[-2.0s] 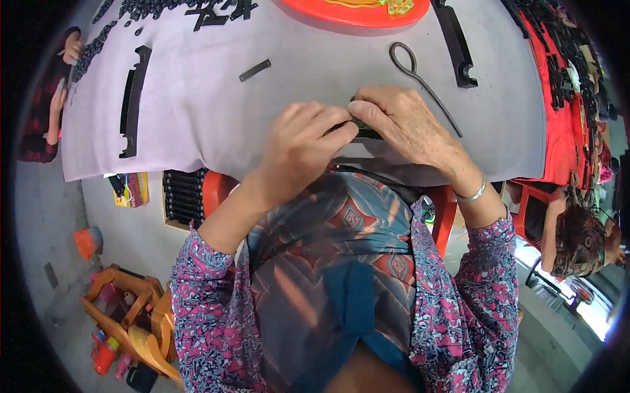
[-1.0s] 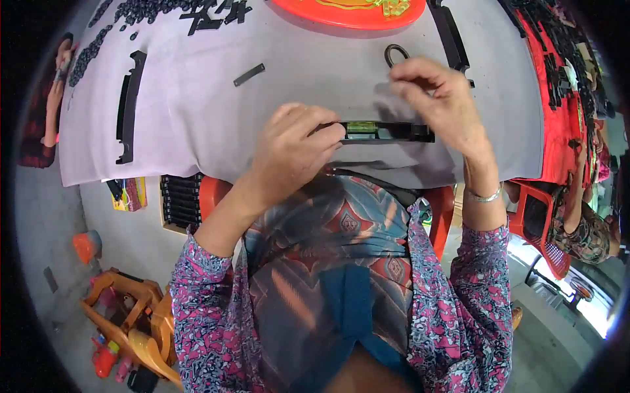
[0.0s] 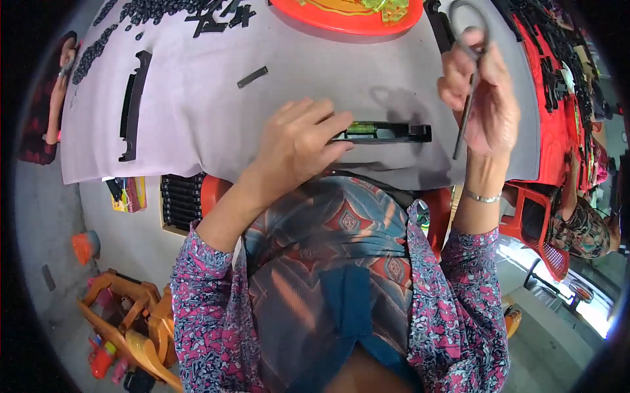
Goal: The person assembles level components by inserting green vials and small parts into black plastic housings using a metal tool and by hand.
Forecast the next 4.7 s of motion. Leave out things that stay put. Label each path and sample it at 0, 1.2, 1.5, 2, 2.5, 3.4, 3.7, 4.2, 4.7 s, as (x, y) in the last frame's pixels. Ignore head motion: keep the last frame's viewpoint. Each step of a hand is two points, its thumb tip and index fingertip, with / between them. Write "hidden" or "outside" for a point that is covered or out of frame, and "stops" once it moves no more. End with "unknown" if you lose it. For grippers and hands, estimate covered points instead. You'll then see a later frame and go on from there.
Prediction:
metal rod tool with loop handle: (472, 79) (435, 101) (445, 97) (446, 103) (446, 115) (467, 77) (423, 75) (414, 74) (416, 82)
small flat black strip: (252, 77) (252, 77) (252, 77) (252, 77) (252, 77) (252, 77) (253, 78) (250, 69) (337, 104)
left hand: (343, 145)/(347, 121) (347, 147)/(348, 120) (347, 147)/(347, 119) (345, 147)/(347, 119) (346, 146)/(348, 118) (329, 127)/(326, 93) (248, 84)/(242, 62) (239, 84)/(242, 67) (312, 123)/(324, 105)
right hand: (483, 56)/(447, 32) (446, 56)/(421, 99) (460, 55)/(435, 104) (464, 67)/(447, 104) (470, 75)/(441, 119) (473, 48)/(455, 65) (405, 58)/(413, 79) (404, 59)/(410, 53) (347, 93)/(340, 104)

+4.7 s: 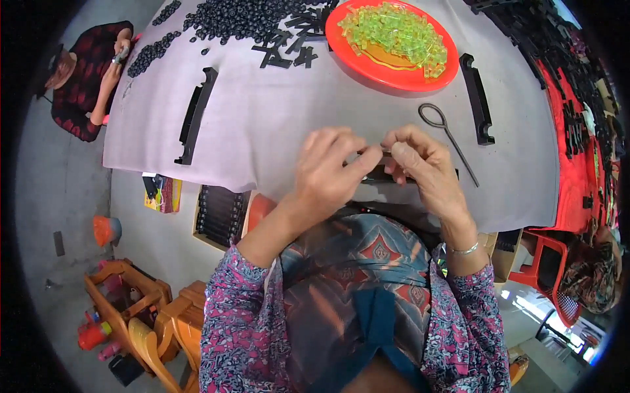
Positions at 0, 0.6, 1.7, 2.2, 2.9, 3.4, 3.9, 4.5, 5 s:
black plastic level housing: (386, 175) (386, 175) (395, 176) (395, 177) (397, 175) (399, 173) (400, 173) (393, 175) (394, 175)
small flat black strip: (384, 151) (382, 158) (397, 170) (397, 172) (400, 173) hidden hidden hidden hidden
left hand: (361, 164)/(373, 151) (373, 165)/(375, 150) (381, 186)/(385, 158) (382, 185)/(386, 152) (377, 189)/(388, 171) (376, 189)/(388, 177) (378, 187)/(390, 178) (375, 189)/(382, 179) (375, 191)/(382, 180)
right hand: (393, 143)/(386, 151) (394, 153)/(392, 149) (414, 172)/(416, 168) (413, 173)/(419, 162) (415, 171)/(423, 149) (414, 167)/(423, 149) (411, 168)/(421, 158) (406, 165)/(406, 159) (405, 164)/(403, 160)

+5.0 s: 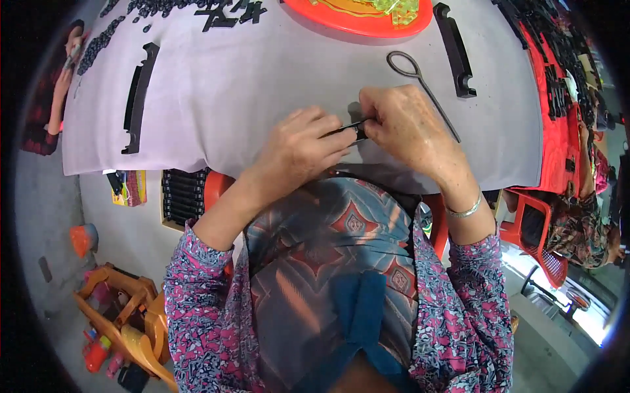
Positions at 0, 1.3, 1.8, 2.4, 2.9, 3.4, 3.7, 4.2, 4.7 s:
black plastic level housing: (361, 131) (377, 126) (377, 127) (377, 127) stops
metal rod tool with loop handle: (425, 86) (429, 91) (439, 90) (473, 93) (460, 100) (447, 110) (457, 100) (466, 105) (466, 103)
left hand: (341, 151)/(348, 138) (356, 148)/(366, 134) (357, 144)/(367, 132) (358, 142)/(371, 130) stops
right hand: (374, 118)/(371, 113) (426, 92)/(436, 90) (434, 94)/(439, 98) (468, 59)/(454, 89) (486, 71)/(442, 107) (438, 92)/(420, 119) (471, 81)/(430, 111) (491, 79)/(443, 108) (491, 76)/(444, 107)

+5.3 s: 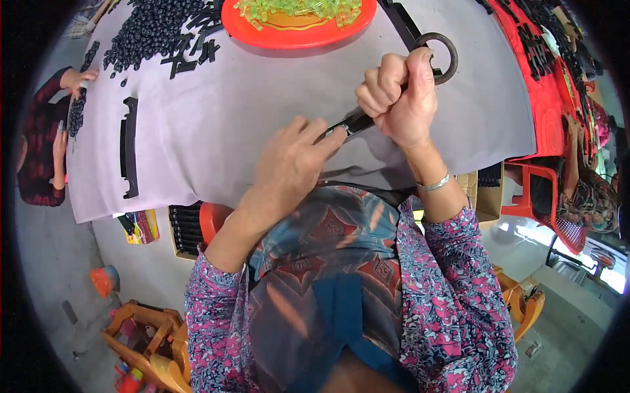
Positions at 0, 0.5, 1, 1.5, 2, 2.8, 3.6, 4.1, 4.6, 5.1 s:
black plastic level housing: (335, 132) (333, 132) (333, 132) (334, 130) (329, 136) (298, 126) (324, 158) stops
metal rod tool with loop handle: (406, 84) (405, 85) (408, 83) (413, 80) (432, 84) (415, 93) (425, 94) (412, 103) stops
left hand: (325, 150)/(338, 133) (326, 150)/(339, 134) (326, 148)/(338, 133) (327, 148)/(338, 132) (307, 146)/(322, 126) (296, 132)/(289, 98) (314, 171)/(317, 146) (317, 169)/(329, 156) stops
right hand: (428, 47)/(395, 97) (430, 47)/(394, 96) (427, 47)/(399, 92) (429, 44)/(403, 86) (447, 38)/(435, 78) (431, 38)/(421, 81) (452, 54)/(422, 93) (438, 63)/(408, 108) (431, 64)/(403, 109) (432, 62)/(406, 108)

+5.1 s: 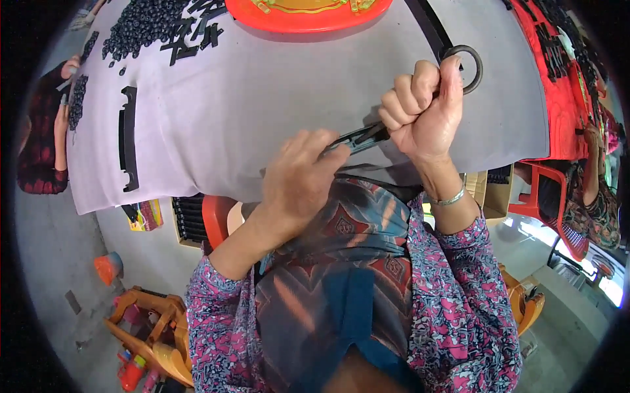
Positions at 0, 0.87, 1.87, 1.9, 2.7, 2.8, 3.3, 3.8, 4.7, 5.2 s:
black plastic level housing: (335, 149) (335, 149) (337, 147) (337, 147) (335, 147) (335, 147) (335, 147) (336, 147) (269, 138) (130, 128)
metal rod tool with loop handle: (431, 96) (429, 108) (464, 100) (468, 100) (470, 102) (471, 106) (538, 169) (545, 207) (443, 123) (348, 119)
left hand: (325, 162)/(343, 148) (330, 162)/(344, 148) (332, 162)/(346, 147) (332, 162)/(346, 147) (330, 163)/(344, 148) (330, 162)/(344, 148) (329, 160)/(346, 145) (328, 159)/(345, 144) (280, 144)/(267, 122) (142, 135)/(129, 129)
right hand: (457, 56)/(426, 103) (447, 57)/(418, 107) (456, 57)/(427, 104) (455, 57)/(426, 104) (454, 55)/(424, 103) (453, 55)/(423, 103) (446, 51)/(419, 99) (439, 49)/(416, 97) (487, 54)/(474, 77) (411, 55)/(401, 57)

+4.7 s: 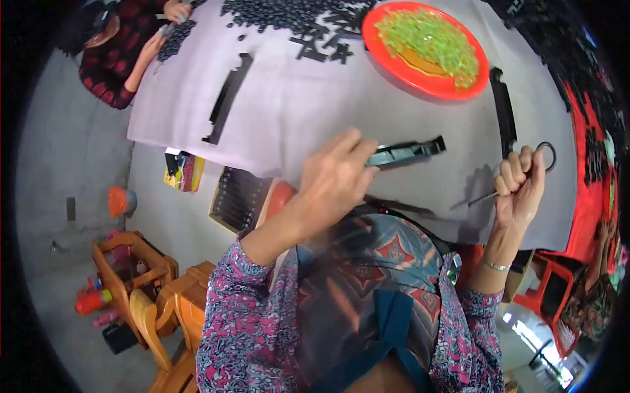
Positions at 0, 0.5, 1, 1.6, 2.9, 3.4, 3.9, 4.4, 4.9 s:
black plastic level housing: (376, 157) (239, 88) (239, 95) (238, 91) (237, 103) stops
metal rod tool with loop handle: (516, 180) (483, 163) (474, 160) (488, 144) (521, 140) (508, 137) stops
black plastic level housing: (505, 112) (505, 112) (505, 112) (505, 112) (505, 112) (505, 113) (442, 103) (407, 133) (408, 133)
left hand: (371, 167)/(370, 145) (243, 101)/(231, 89) (239, 108)/(228, 99) (236, 109)/(218, 95) (358, 142)/(358, 133) (361, 143)/(362, 136) (355, 142)/(356, 132) (325, 122)/(331, 149) (343, 127)/(343, 148)
right hand: (540, 150)/(525, 166) (487, 135)/(478, 134) (479, 138)/(475, 132) (478, 135)/(480, 123) (487, 142)/(496, 128) (501, 136)/(512, 132) (463, 145)/(473, 127) (432, 159)/(438, 137) (433, 159)/(439, 138)

